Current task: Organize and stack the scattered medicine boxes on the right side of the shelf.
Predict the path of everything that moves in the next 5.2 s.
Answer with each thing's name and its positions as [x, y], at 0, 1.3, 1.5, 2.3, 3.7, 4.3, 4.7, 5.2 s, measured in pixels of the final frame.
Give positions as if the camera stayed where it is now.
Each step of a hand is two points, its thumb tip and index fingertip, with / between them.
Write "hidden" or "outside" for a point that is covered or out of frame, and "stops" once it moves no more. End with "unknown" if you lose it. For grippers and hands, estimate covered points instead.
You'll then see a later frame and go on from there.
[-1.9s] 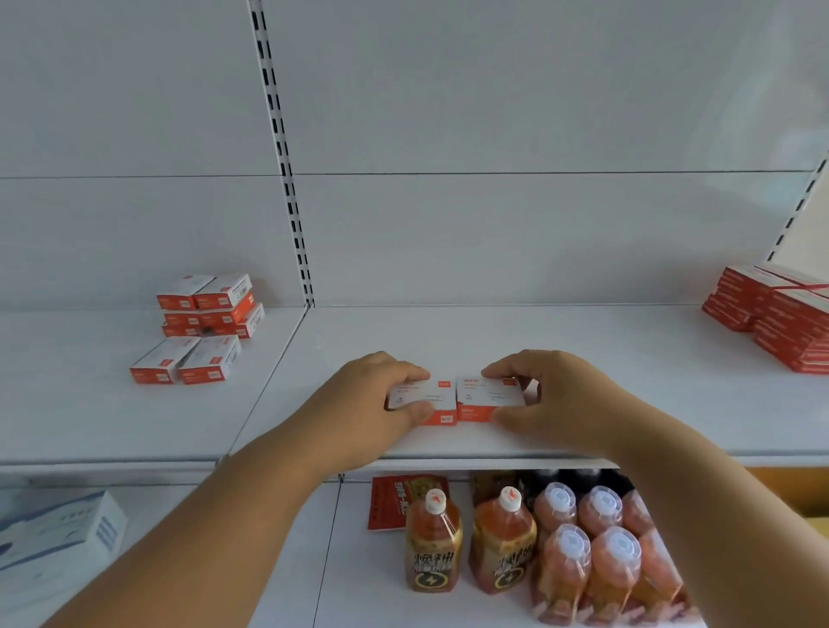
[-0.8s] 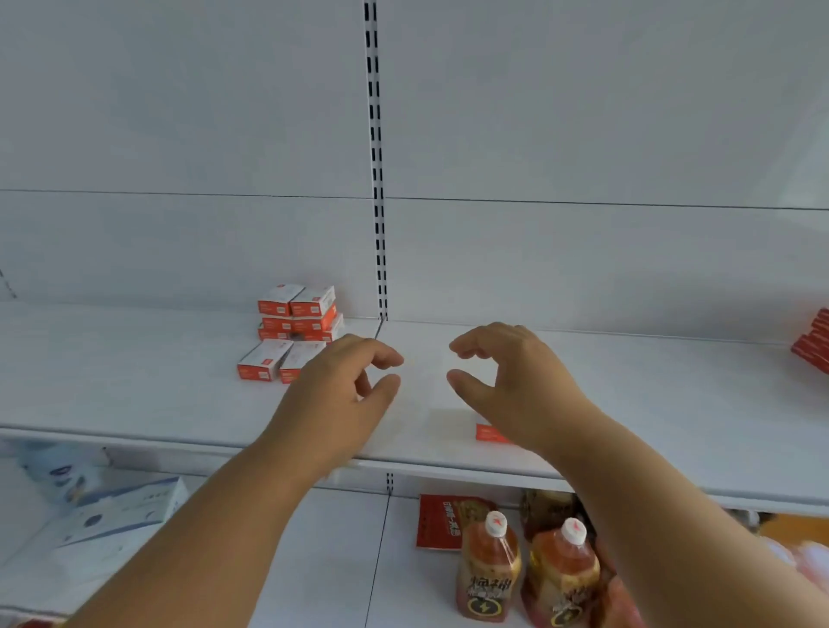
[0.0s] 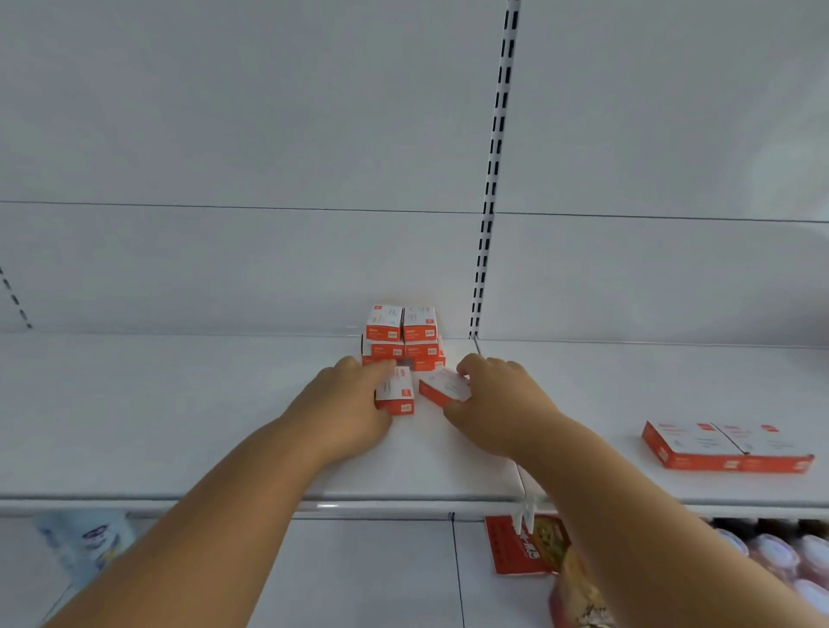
white and orange paper clip box: [395, 390] [649, 380] [662, 393] [677, 411] stops
white and orange paper clip box: [444, 387] [720, 367] [724, 399] [726, 411] stops
white and orange paper clip box: [383, 322] [383, 322] [383, 322] [383, 322] [384, 283] [622, 330] [644, 381] [650, 385]
white and orange paper clip box: [420, 322] [420, 322] [420, 322] [420, 322] [455, 286] [699, 330] [703, 381] [698, 384]
left hand: [396, 404]/[402, 364] [662, 390]/[639, 366] [674, 404]/[650, 383] [667, 395]/[662, 391] [369, 292]/[369, 286] [583, 312]/[608, 309] [611, 361]/[622, 365] [622, 357]/[621, 346]
right hand: [445, 395]/[459, 375] [733, 389]/[727, 351] [734, 405]/[720, 380] [713, 388]/[696, 381] [458, 303]/[458, 296] [708, 326]/[699, 318] [702, 371]/[696, 372] [676, 350]/[664, 342]

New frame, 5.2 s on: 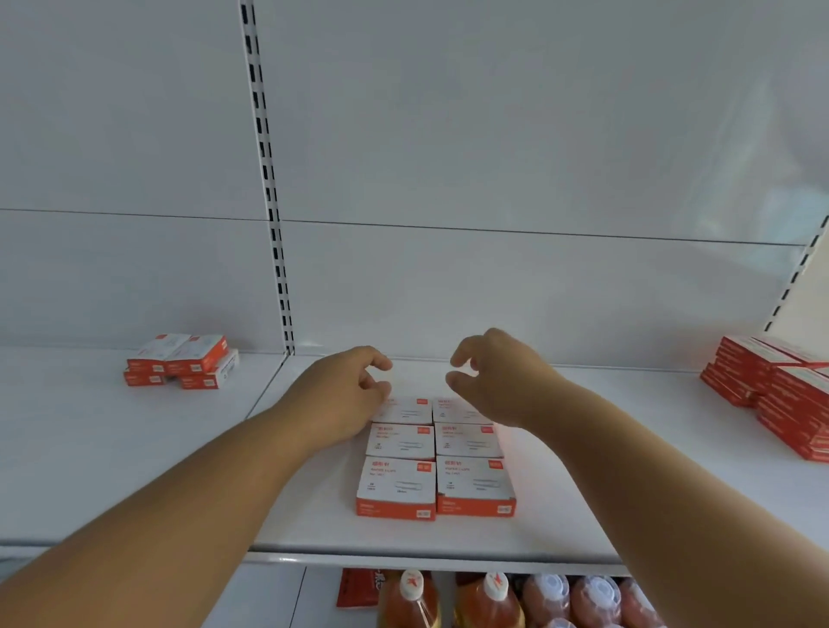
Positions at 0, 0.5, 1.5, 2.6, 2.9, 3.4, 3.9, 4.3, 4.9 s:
white and orange paper clip box: [157, 352] [148, 339] [124, 302] [410, 380] [411, 387] stops
white and orange paper clip box: [197, 352] [197, 352] [211, 283] [462, 378] [458, 387] stops
white and orange paper clip box: [146, 375] [146, 375] [146, 375] [146, 375] [146, 375] [146, 375] [157, 362] [160, 364] [134, 340]
white and orange paper clip box: [210, 373] [210, 373] [210, 373] [210, 373] [210, 373] [210, 373] [208, 367] [234, 372] [217, 332]
left hand: [388, 379]/[392, 366] [173, 337]/[159, 349] [167, 335]/[108, 268] [394, 367]/[397, 358] [393, 373]/[397, 371] [368, 364]/[375, 352] [151, 362]/[161, 330] [159, 383]/[161, 331] [137, 348]/[139, 317]
right hand: [446, 372]/[450, 362] [208, 335]/[223, 320] [187, 312]/[231, 266] [466, 366]/[477, 362] [460, 380]/[460, 382] [409, 350]/[413, 339] [183, 353]/[202, 334] [204, 368]/[231, 341] [199, 321]/[202, 315]

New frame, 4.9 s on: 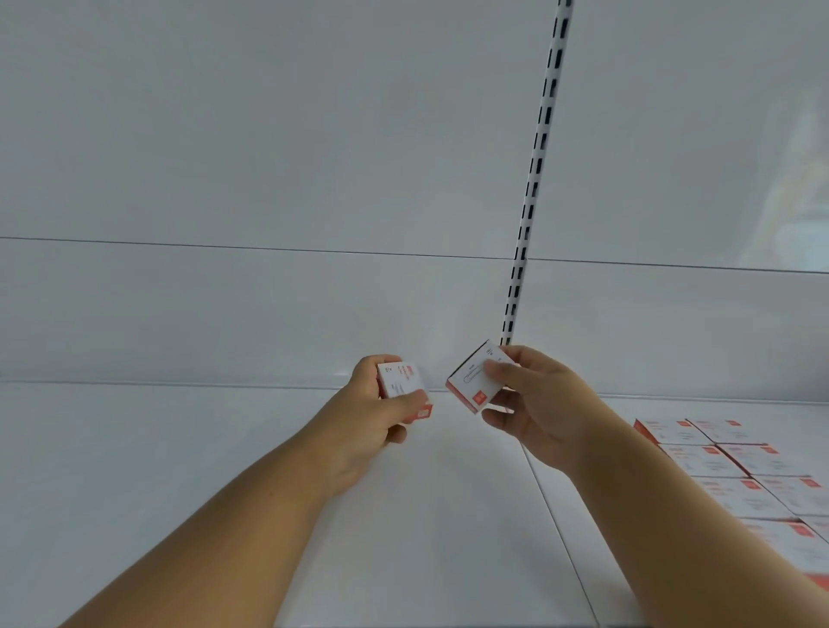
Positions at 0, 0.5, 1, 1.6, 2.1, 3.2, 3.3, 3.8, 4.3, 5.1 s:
white and orange paper clip box: [793, 546] [793, 546] [793, 546] [793, 546] [793, 546] [793, 546] [790, 557] [769, 552] [815, 562] [805, 557]
white and orange paper clip box: [821, 528] [821, 528] [821, 528] [821, 528] [821, 528] [821, 528] outside outside outside outside
white and orange paper clip box: [744, 497] [744, 497] [744, 497] [744, 497] [744, 497] [744, 497] [745, 501] [751, 500] outside outside
white and orange paper clip box: [799, 495] [799, 495] [799, 495] [799, 495] [799, 495] [799, 495] [800, 501] [827, 503] outside outside
white and orange paper clip box: [702, 461] [702, 461] [702, 461] [702, 461] [702, 461] [702, 461] [704, 463] [713, 463] [761, 473] [761, 473]
white and orange paper clip box: [760, 458] [760, 458] [760, 458] [760, 458] [760, 458] [760, 458] [762, 464] [789, 466] [817, 474] [817, 474]
white and orange paper clip box: [671, 431] [671, 431] [671, 431] [671, 431] [671, 431] [671, 431] [672, 433] [692, 434] stops
white and orange paper clip box: [724, 431] [724, 431] [724, 431] [724, 431] [724, 431] [724, 431] [728, 434] [752, 437] [743, 436] [743, 436]
white and orange paper clip box: [404, 387] [508, 388] [667, 369] [642, 409] [648, 409] [683, 411] [681, 411] [680, 412] [659, 410] [659, 410]
white and orange paper clip box: [481, 377] [584, 372] [758, 359] [673, 409] [681, 410] [718, 411] [715, 412] [726, 414] [709, 411] [709, 411]
left hand: [418, 397]/[411, 363] [503, 409]/[503, 353] [657, 373]/[639, 341] [624, 395]/[617, 409] [634, 395]/[633, 398] [659, 384]/[669, 391] [667, 393]/[667, 396] [694, 402]/[675, 398] [809, 482]/[776, 444] [805, 581]/[783, 521]
right hand: [483, 368]/[479, 361] [592, 382]/[608, 366] [769, 346]/[766, 333] [676, 395]/[677, 406] [685, 398]/[671, 406] [758, 365]/[728, 403] [753, 377]/[730, 418] [793, 382]/[769, 421] outside/[799, 427] outside

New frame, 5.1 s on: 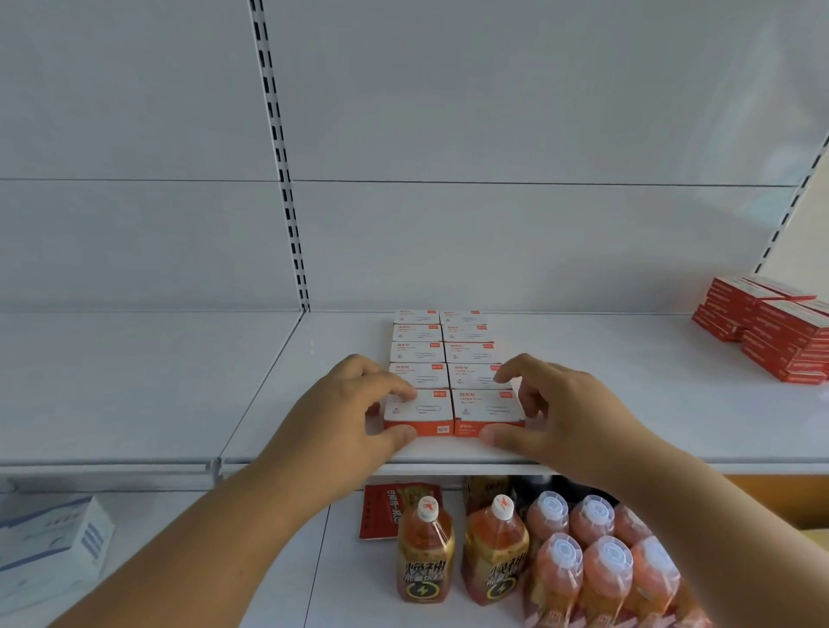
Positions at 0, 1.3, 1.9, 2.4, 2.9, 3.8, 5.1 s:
left hand: [418, 429]/[417, 386] [403, 374]/[381, 402] [405, 346]/[383, 375] [407, 337]/[391, 365] [401, 315]/[388, 345] [399, 323]/[372, 356] [401, 367]/[378, 396]
right hand: [481, 432]/[491, 381] [491, 361]/[521, 396] [482, 339]/[508, 370] [480, 325]/[502, 356] [478, 314]/[494, 335] [489, 322]/[516, 357] [491, 361]/[522, 397]

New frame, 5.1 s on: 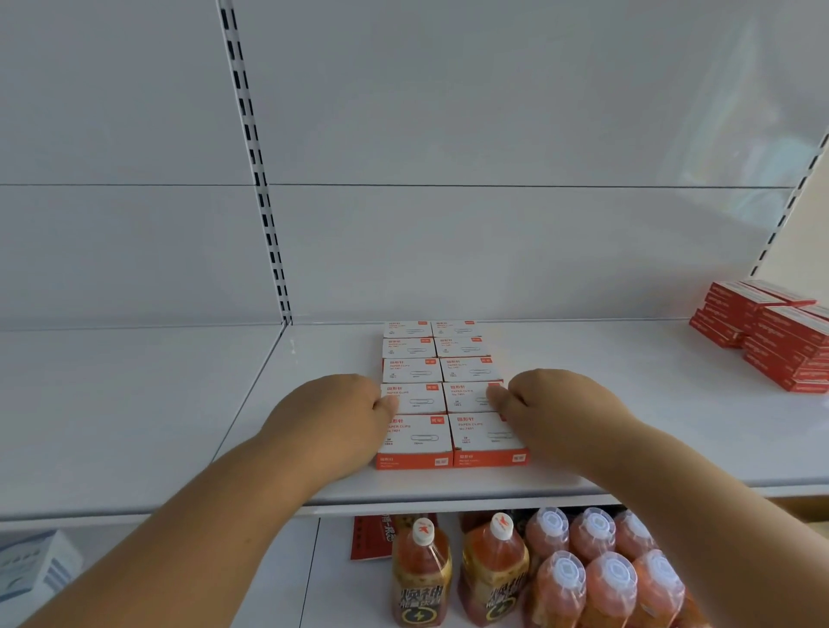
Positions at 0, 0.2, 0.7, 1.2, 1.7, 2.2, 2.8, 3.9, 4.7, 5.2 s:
left hand: [392, 388]/[368, 422] [393, 386]/[371, 421] [392, 388]/[372, 423] [390, 362]/[369, 392] [387, 355]/[368, 387] [387, 339]/[374, 365] [389, 323]/[374, 348] [382, 276]/[401, 289] [400, 319]/[411, 321] [398, 319]/[412, 323]
right hand: [489, 378]/[524, 417] [489, 378]/[522, 416] [490, 378]/[520, 416] [484, 353]/[512, 385] [488, 341]/[515, 378] [476, 335]/[499, 366] [469, 321]/[490, 346] [504, 267]/[464, 291] [453, 321]/[447, 324] [452, 321]/[448, 321]

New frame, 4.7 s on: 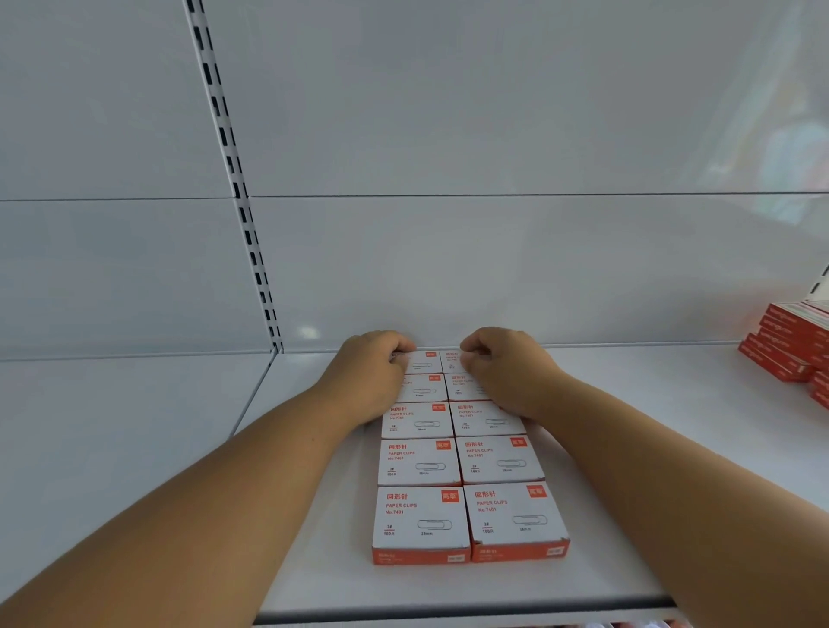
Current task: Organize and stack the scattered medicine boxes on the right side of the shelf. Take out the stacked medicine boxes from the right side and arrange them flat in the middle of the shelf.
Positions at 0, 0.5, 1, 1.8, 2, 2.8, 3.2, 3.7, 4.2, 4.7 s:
slim red and white box: outside outside outside outside outside outside outside outside outside [722, 386]
left hand: [404, 348]/[416, 348] [402, 348]/[418, 352] [457, 489]/[469, 403] [438, 557]/[419, 419] [419, 584]/[390, 441] [533, 551]/[502, 469] outside/[773, 454] outside outside [741, 388]/[751, 373]
right hand: [464, 350]/[458, 352] [463, 350]/[459, 348] [480, 452]/[465, 403] [531, 517]/[508, 425] [555, 584]/[532, 461] [649, 490]/[627, 430] outside outside outside outside

